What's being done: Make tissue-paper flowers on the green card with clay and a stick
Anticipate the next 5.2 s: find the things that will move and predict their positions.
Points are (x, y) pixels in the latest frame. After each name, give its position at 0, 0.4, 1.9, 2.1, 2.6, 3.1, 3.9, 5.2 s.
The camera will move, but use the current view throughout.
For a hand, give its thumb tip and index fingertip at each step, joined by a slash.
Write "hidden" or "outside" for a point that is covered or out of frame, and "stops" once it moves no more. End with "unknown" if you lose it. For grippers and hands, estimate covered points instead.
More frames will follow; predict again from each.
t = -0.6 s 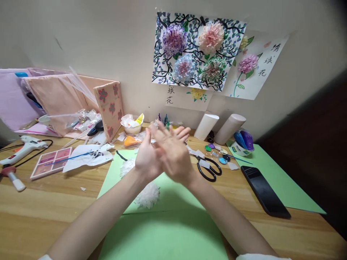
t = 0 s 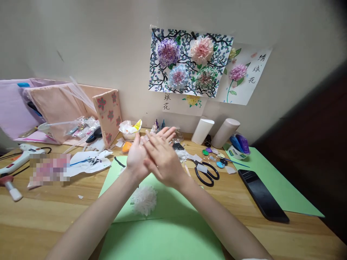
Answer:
orange clay piece: hidden hidden (164, 142) (163, 141) (163, 144) (165, 141) (157, 166) (158, 171)
right hand: (144, 159)/(140, 139) (155, 148)/(146, 136) (162, 147)/(159, 137) (163, 147)/(158, 137) (163, 148)/(157, 139) (163, 146)/(157, 132) (157, 168)/(155, 165) (162, 173)/(156, 168)

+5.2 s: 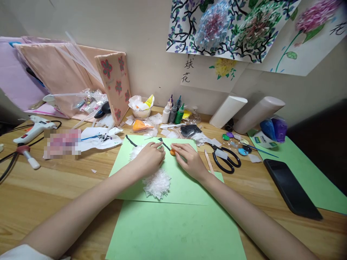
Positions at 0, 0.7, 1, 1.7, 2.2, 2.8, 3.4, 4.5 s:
right hand: (176, 154)/(169, 149) (177, 161)/(168, 153) (175, 163)/(170, 148) (174, 167)/(171, 150) (173, 168)/(172, 151) (178, 165)/(171, 154) (173, 172)/(169, 155) (182, 162)/(174, 159)

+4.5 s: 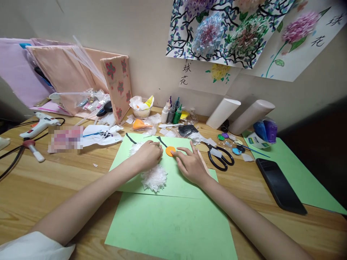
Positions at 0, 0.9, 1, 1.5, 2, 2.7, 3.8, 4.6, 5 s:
right hand: (178, 159)/(171, 156) (171, 163)/(169, 149) (171, 162)/(170, 150) (179, 162)/(175, 160) (180, 161)/(175, 157) (175, 160)/(172, 150) (174, 165)/(168, 153) (179, 166)/(171, 164) (180, 166)/(172, 165)

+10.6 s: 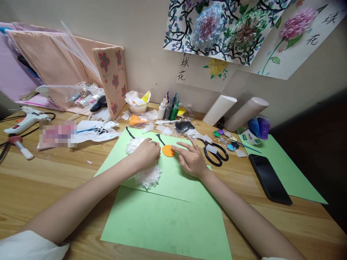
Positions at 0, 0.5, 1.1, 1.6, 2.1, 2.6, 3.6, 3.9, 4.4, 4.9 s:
orange clay piece: (168, 151) (168, 151) (168, 154) (168, 154) (169, 155) stops
left hand: (159, 153)/(156, 157) (159, 153)/(157, 157) (159, 153)/(157, 156) (157, 161)/(154, 167) (159, 154)/(154, 159) (159, 154)/(155, 159) (170, 178)/(164, 163) (170, 172)/(166, 158) (171, 174)/(164, 163) (171, 175)/(163, 163)
right hand: (180, 156)/(171, 152) (177, 154)/(171, 144) (175, 154)/(171, 142) (178, 161)/(175, 146) (177, 167)/(168, 159) (176, 171)/(167, 161) (181, 168)/(172, 161) (180, 166)/(172, 154) (181, 166)/(172, 158) (176, 167)/(170, 150)

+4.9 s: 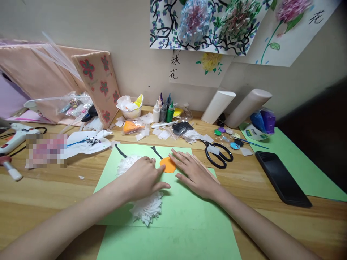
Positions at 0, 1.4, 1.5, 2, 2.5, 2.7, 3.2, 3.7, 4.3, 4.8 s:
plastic bag of orange clay: (131, 127) (131, 127) (131, 127) (131, 127) (131, 127) (131, 127) (132, 130) (87, 90) (33, 67) (88, 91)
plastic bag of black clay: (182, 129) (184, 125) (184, 125) (203, 106) (199, 124) (196, 127) stops
right hand: (175, 176)/(168, 157) (216, 172)/(211, 167) (217, 173)/(211, 168) (218, 173)/(211, 170) (217, 173)/(211, 171) (220, 173)/(213, 169) (180, 144)/(174, 139) (135, 133)/(135, 132) (138, 133)/(134, 134) (124, 139)/(126, 139)

